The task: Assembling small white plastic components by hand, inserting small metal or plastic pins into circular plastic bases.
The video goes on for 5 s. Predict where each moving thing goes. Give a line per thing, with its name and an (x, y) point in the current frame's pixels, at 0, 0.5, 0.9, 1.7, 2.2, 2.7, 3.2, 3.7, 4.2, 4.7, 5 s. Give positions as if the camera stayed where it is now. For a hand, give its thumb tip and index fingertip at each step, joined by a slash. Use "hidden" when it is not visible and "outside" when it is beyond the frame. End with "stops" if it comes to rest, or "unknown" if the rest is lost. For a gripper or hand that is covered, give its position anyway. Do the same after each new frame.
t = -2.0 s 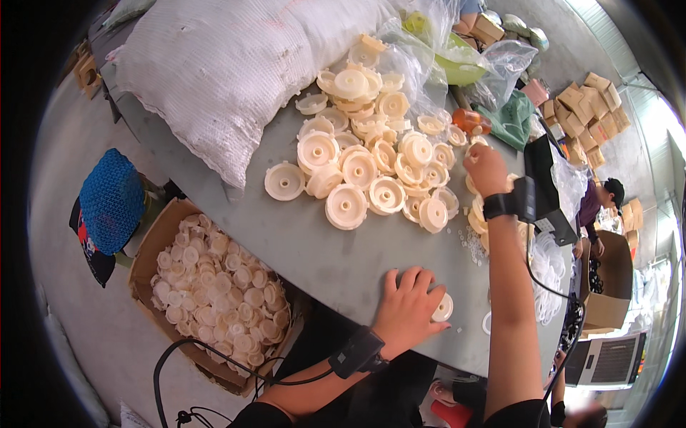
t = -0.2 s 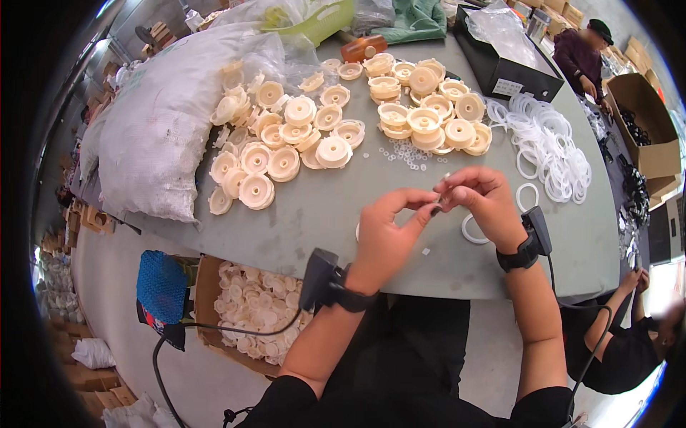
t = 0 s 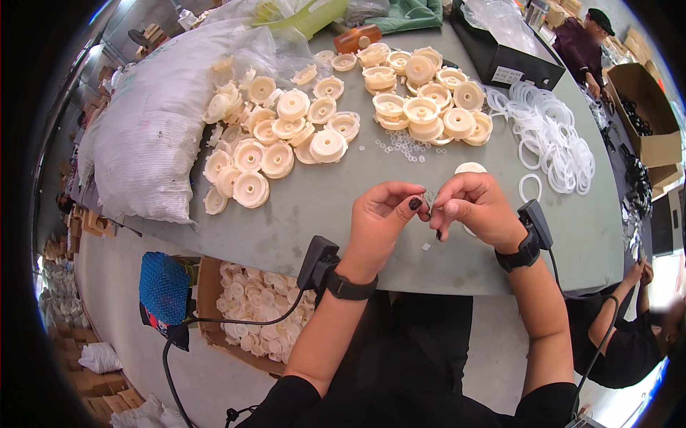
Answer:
cream round plastic base: (359, 227) (359, 227) (359, 227) (397, 216) (400, 222) (396, 223) (399, 222) (396, 222) (394, 220) (395, 217) (391, 214)
small white pin with spring: (431, 201) (446, 216) (444, 204) (411, 220) (406, 223) (401, 224) (403, 224) (401, 223) (401, 221) (400, 220) (397, 217)
left hand: (417, 199)/(419, 191) (429, 220)/(430, 207) (428, 219)/(419, 196) (373, 219)/(395, 208) (411, 232)/(400, 210) (412, 228)/(399, 208) (410, 230)/(398, 210) (411, 230)/(398, 206) (410, 231)/(392, 203) (409, 230)/(394, 203) (409, 229)/(389, 200)
right hand: (450, 204)/(439, 203) (457, 206)/(452, 204) (453, 206)/(450, 201) (424, 224)/(416, 219) (417, 225)/(413, 222) (416, 225)/(410, 220) (414, 225)/(408, 220) stops

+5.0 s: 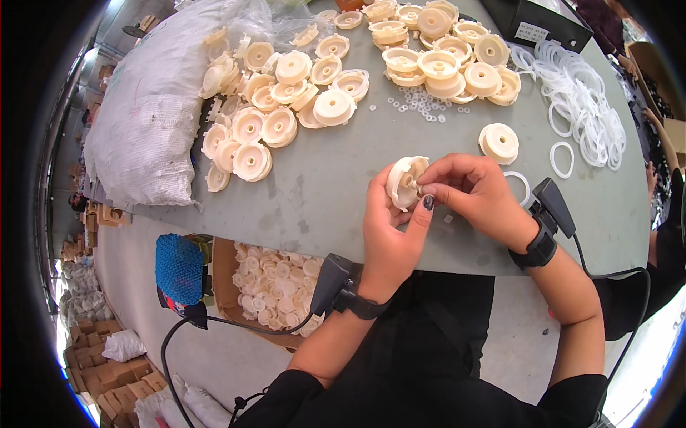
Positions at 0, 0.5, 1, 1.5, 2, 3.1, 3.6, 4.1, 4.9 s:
cream round plastic base: (406, 182) (411, 188) (404, 185) (398, 184) (405, 188) (410, 182) (394, 191) (408, 200) (353, 278)
small white pin with spring: (414, 185) (417, 191) (411, 187) (413, 190) (412, 191) hidden hidden hidden (370, 266)
left hand: (428, 199)/(404, 165) (428, 197)/(411, 175) (422, 193)/(406, 167) (408, 200)/(387, 166) (427, 204)/(400, 169) (412, 191)/(403, 173) (394, 193)/(390, 173) (407, 205)/(407, 176) (340, 268)/(347, 232)
right hand: (432, 192)/(424, 183) (429, 194)/(423, 188) (424, 193)/(418, 185) (429, 199)/(418, 193) (425, 193)/(420, 189) (421, 195)/(431, 176) (502, 117)/(499, 109) (478, 122)/(480, 113) (377, 264)/(382, 248)

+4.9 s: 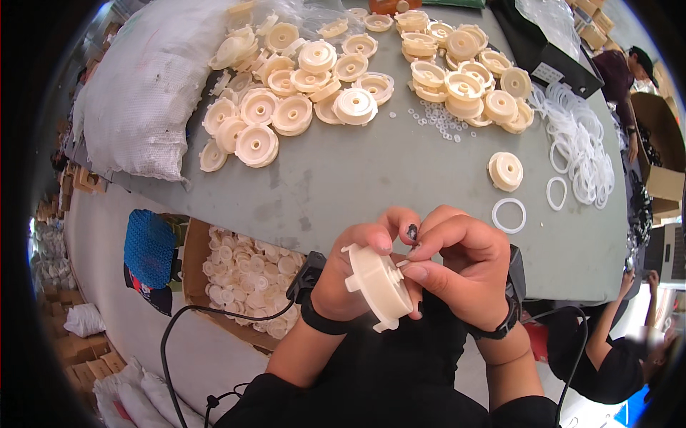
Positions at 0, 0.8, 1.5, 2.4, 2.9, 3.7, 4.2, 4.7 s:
cream round plastic base: (377, 285) (372, 354) (344, 358) (263, 283) (368, 235) (402, 214) (402, 214) (413, 214)
small white pin with spring: (398, 274) (394, 338) (367, 344) hidden hidden hidden hidden hidden
tiny clear washer: (403, 263) (402, 336) (380, 343) hidden hidden hidden hidden hidden
translucent white gasket ring: (509, 215) (509, 215) (509, 215) (509, 215) (509, 215) (435, 235) (416, 229) (420, 211)
left hand: (365, 274)/(378, 238) (357, 351)/(358, 339) (336, 353)/(330, 347) (244, 275)/(257, 272) (378, 264)/(356, 236) (411, 261)/(412, 232) (386, 225)/(386, 206) (395, 202)/(392, 195)
right hand: (402, 272)/(410, 257) (393, 341)/(402, 331) (383, 348)/(380, 337) (486, 218)/(472, 212) (537, 190)/(535, 180) (449, 242)/(456, 232) (433, 229)/(438, 221) (441, 204)/(443, 203)

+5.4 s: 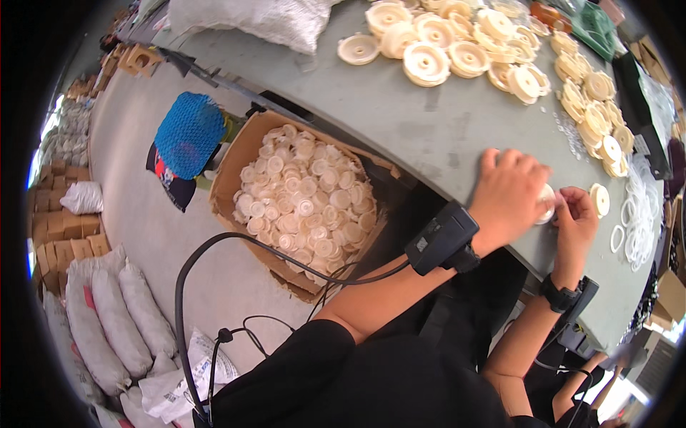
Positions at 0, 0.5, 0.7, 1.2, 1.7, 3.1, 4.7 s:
cream round plastic base: (544, 203) (545, 205) (528, 220) hidden hidden hidden hidden
translucent white gasket ring: (547, 203) (549, 206) (535, 221) hidden hidden hidden hidden
cream round plastic base: (599, 200) (599, 200) (599, 200) (599, 200) (596, 195) (573, 187) (592, 212)
cream round plastic base: (427, 63) (427, 63) (427, 63) (427, 63) (427, 63) (519, 148) (571, 206)
cream round plastic base: hidden hidden hidden hidden hidden (506, 122) (525, 171)
left hand: (546, 197)/(540, 174) (543, 225)/(543, 183) (532, 251)/(534, 197) (330, 242)/(313, 221) (423, 197)/(421, 183) (507, 120)/(509, 121) (530, 159)/(523, 143)
right hand: (558, 193)/(561, 193) (563, 200)/(564, 192) (573, 199)/(572, 191) (574, 199)/(571, 191) (595, 202)/(601, 193) (564, 208)/(583, 181) (609, 234)/(624, 228)

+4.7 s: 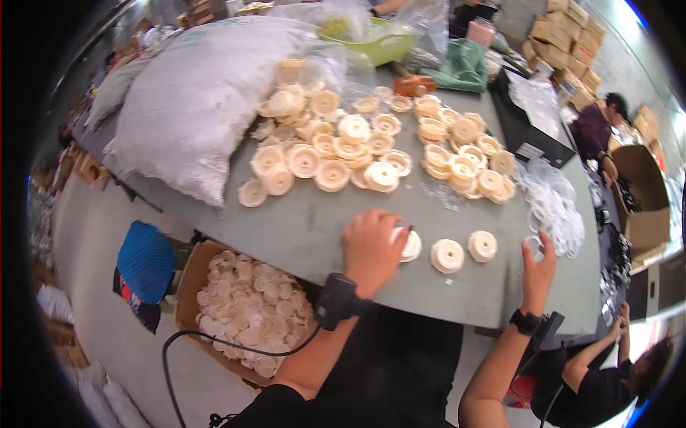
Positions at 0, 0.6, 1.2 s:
translucent white gasket ring: (534, 248) (531, 256) (448, 260)
left hand: (405, 232)/(397, 222) (402, 228)/(395, 211) (432, 263)/(431, 255)
right hand: (522, 247)/(537, 232) (522, 252)/(526, 248) (466, 267)/(466, 261)

